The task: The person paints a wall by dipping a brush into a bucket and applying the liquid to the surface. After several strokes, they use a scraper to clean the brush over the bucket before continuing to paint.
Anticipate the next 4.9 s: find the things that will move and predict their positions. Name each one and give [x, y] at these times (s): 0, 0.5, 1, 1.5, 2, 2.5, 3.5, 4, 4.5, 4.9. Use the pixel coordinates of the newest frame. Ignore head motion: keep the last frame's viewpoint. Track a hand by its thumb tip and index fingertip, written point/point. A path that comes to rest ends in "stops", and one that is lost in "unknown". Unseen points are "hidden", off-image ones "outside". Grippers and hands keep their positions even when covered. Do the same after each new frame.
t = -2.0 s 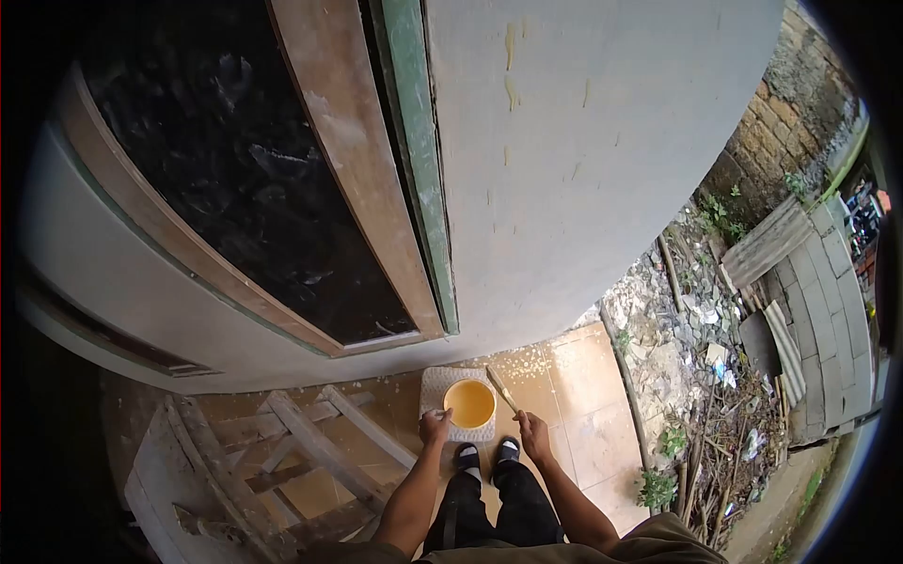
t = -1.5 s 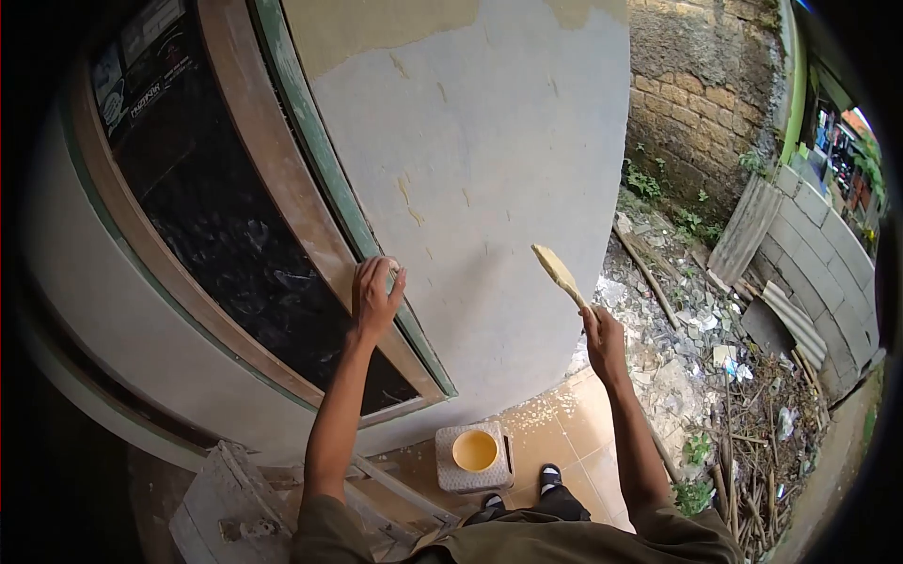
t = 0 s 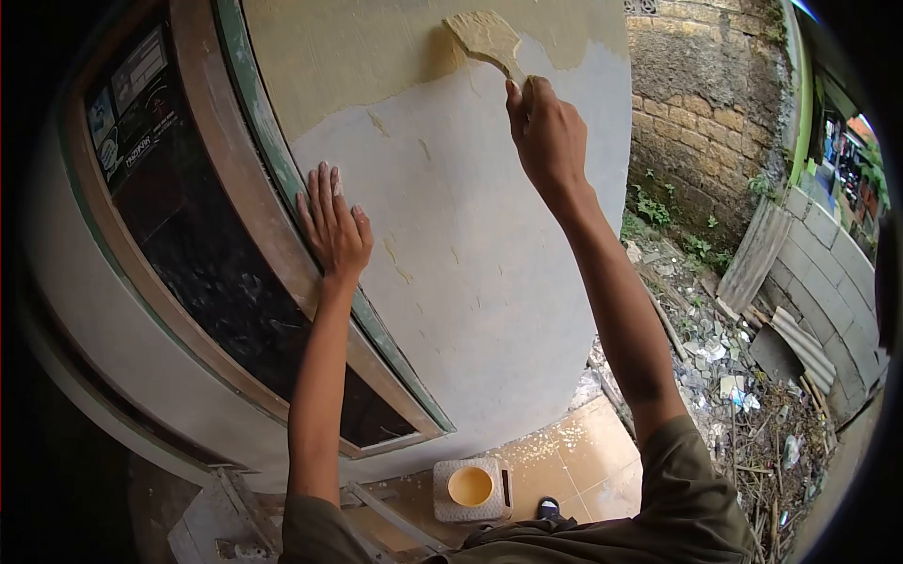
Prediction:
wide paint-covered brush: [499, 54] [507, 56] [510, 81] [514, 102] [550, 62] [543, 83] [591, 97] [574, 59] [572, 53] [598, 93]
right hand: [509, 88]/[530, 108] [518, 96]/[537, 111] [521, 121]/[538, 135] [529, 145]/[545, 155] [559, 100]/[575, 114] [550, 121]/[565, 131] [600, 133]/[610, 144] [583, 91]/[595, 108] [582, 84]/[595, 100] [611, 130]/[619, 133]

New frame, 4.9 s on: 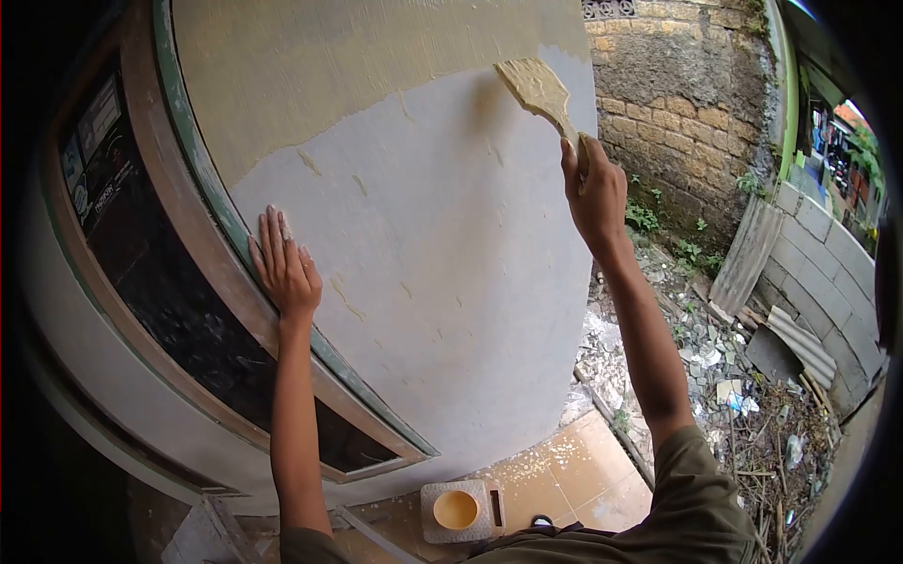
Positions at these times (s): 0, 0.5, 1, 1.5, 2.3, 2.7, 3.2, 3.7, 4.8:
wide paint-covered brush: [547, 103] [586, 90] [574, 77] [595, 100] [603, 80] [613, 77] [628, 96] [621, 111] [494, 435]
left hand: [297, 247]/[281, 214] [456, 233]/[455, 190] [475, 210]/[471, 174] [473, 209]/[472, 172] unknown
right hand: [564, 145]/[576, 147] [601, 131]/[611, 142] [587, 115]/[598, 123] [610, 134]/[620, 147] [616, 110]/[627, 125] [626, 106]/[635, 118] [642, 123]/[652, 140] [639, 138]/[647, 151] [517, 440]/[509, 456]

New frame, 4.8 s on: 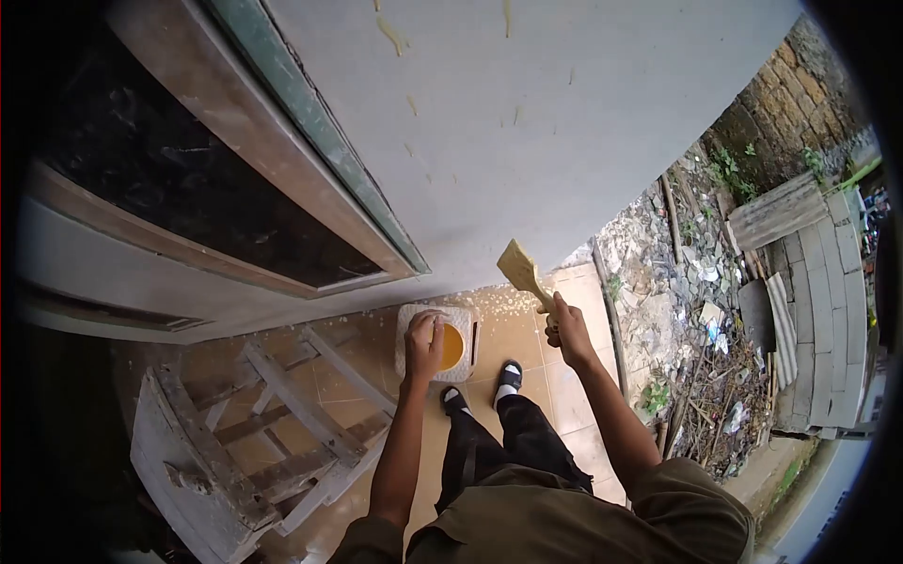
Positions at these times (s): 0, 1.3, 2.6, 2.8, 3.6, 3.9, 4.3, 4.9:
wide paint-covered brush: [528, 278] [439, 345] [448, 350] [447, 350] [445, 353] [448, 357] [500, 353] hidden
left hand: [437, 320]/[442, 320] [420, 372]/[431, 377] [423, 373]/[419, 364] [424, 375]/[423, 365] [429, 379]/[426, 365] [426, 380]/[420, 369] [414, 354]/[414, 344] [673, 81]/[684, 45]
right hand: [558, 295]/[539, 312] [441, 348]/[445, 352] [456, 364]/[465, 363] [456, 363]/[464, 362] [451, 365]/[460, 367] [455, 369]/[464, 371] [513, 365]/[520, 369] [851, 137]/[843, 153]

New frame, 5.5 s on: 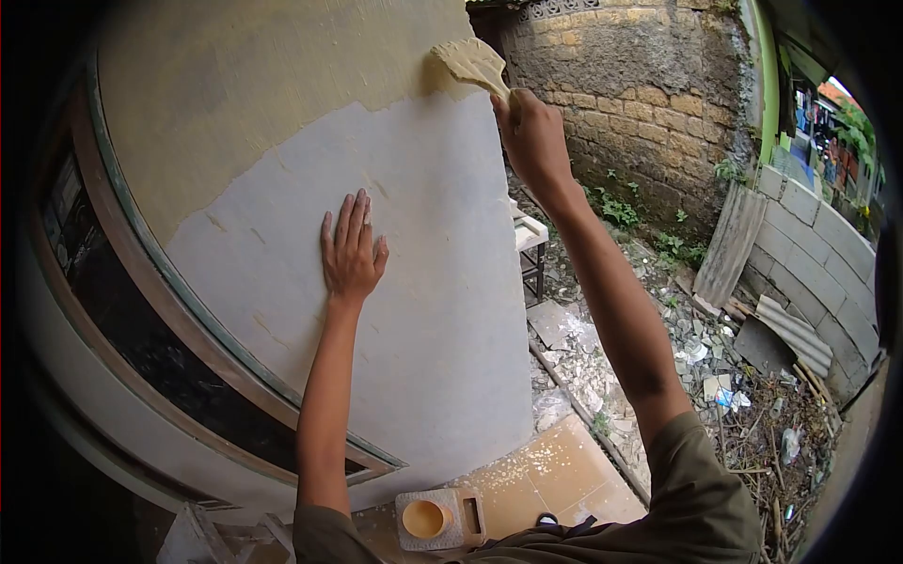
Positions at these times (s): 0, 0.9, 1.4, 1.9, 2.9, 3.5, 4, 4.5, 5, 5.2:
wide paint-covered brush: [484, 73] [488, 93] [475, 65] [466, 66] [505, 113] [506, 132] outside [478, 52] [448, 35] [462, 60]
right hand: [495, 97]/[511, 114] [502, 125]/[514, 136] [490, 94]/[503, 108] [478, 94]/[495, 110] [520, 145]/[528, 147] [520, 159]/[529, 166] [448, 14]/[472, 33] [490, 78]/[505, 95] [460, 59]/[477, 74] [477, 87]/[492, 104]

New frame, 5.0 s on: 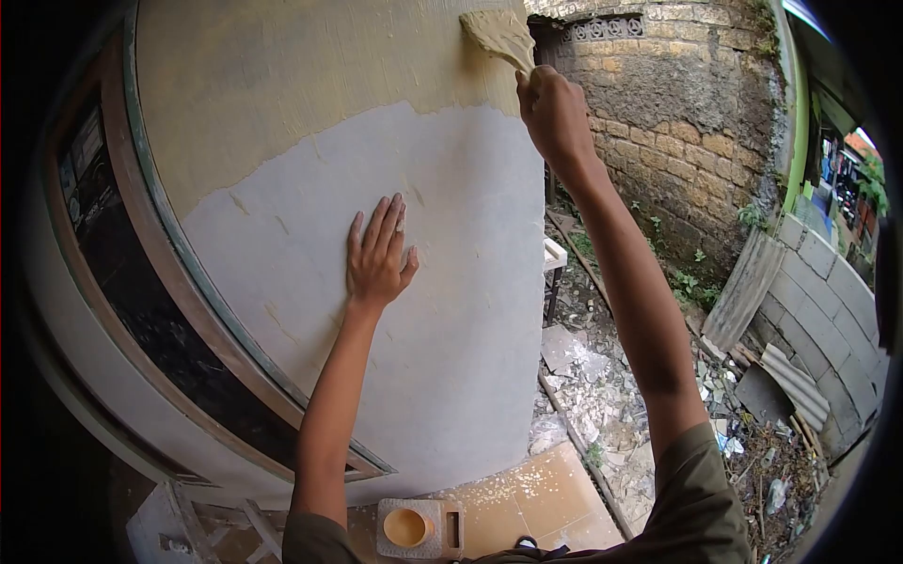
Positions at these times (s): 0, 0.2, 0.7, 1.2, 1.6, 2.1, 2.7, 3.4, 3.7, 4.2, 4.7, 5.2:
wide paint-covered brush: [511, 47] [524, 75] [509, 70] [539, 19] [561, 99] [513, 49] [537, 72] [546, 283] [485, 408] [413, 526] [403, 548] [404, 538]
left hand: [410, 247]/[401, 208] [411, 248]/[402, 208] [411, 247]/[402, 208] [410, 247]/[402, 208] [410, 247]/[401, 208] [410, 246]/[401, 208] [409, 246]/[401, 216] [412, 252]/[406, 218] [414, 389]/[414, 369] [399, 549]/[406, 553] [404, 563]/outside [407, 557]/[420, 561]
right hand: [520, 73]/[534, 92] [535, 105]/[548, 125] [520, 97]/[536, 116] [545, 40]/[559, 59] [573, 128]/[582, 143] [523, 79]/[539, 98] [548, 104]/[560, 120] [561, 312]/[565, 326] [505, 425]/[498, 436] [429, 530]/[425, 546] [420, 550]/outside [422, 541]/[421, 560]

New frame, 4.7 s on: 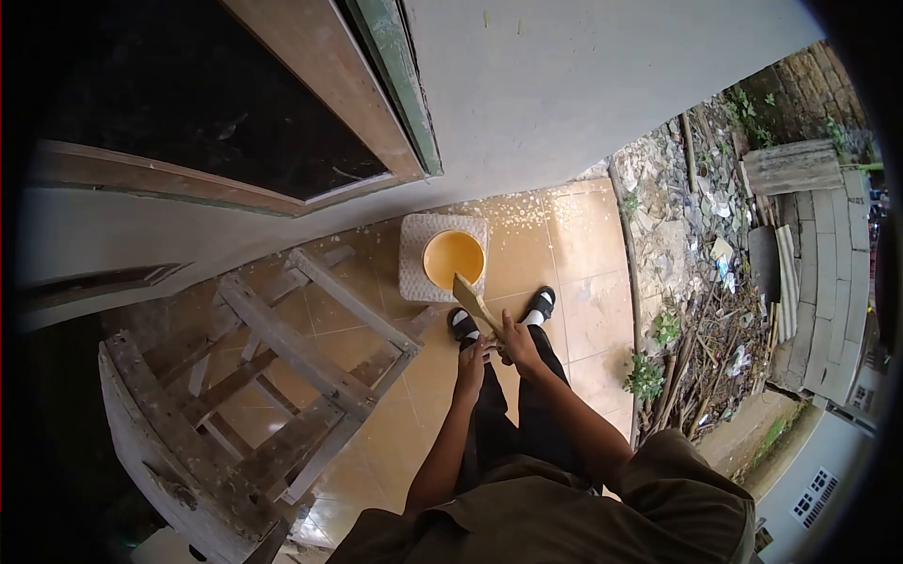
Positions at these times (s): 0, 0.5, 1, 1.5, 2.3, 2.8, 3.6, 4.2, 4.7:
wide paint-covered brush: [476, 306] [468, 285] [451, 295] [444, 297] [471, 273] [464, 279] [461, 285] [445, 330] [388, 376]
left hand: [480, 334]/[492, 338] [473, 317]/[484, 320] [468, 320]/[474, 320] [466, 325]/[464, 320] [479, 307]/[477, 304] [480, 309]/[482, 308] [470, 317]/[472, 316] [462, 374]/[459, 371] [397, 433]/[391, 416]
right hand: [505, 310]/[498, 340] [498, 291]/[490, 321] [476, 298]/[475, 328] [474, 304]/[476, 328] [478, 293]/[482, 305] [476, 298]/[481, 307] [493, 294]/[492, 312] [529, 312]/[521, 313] outside/[207, 542]

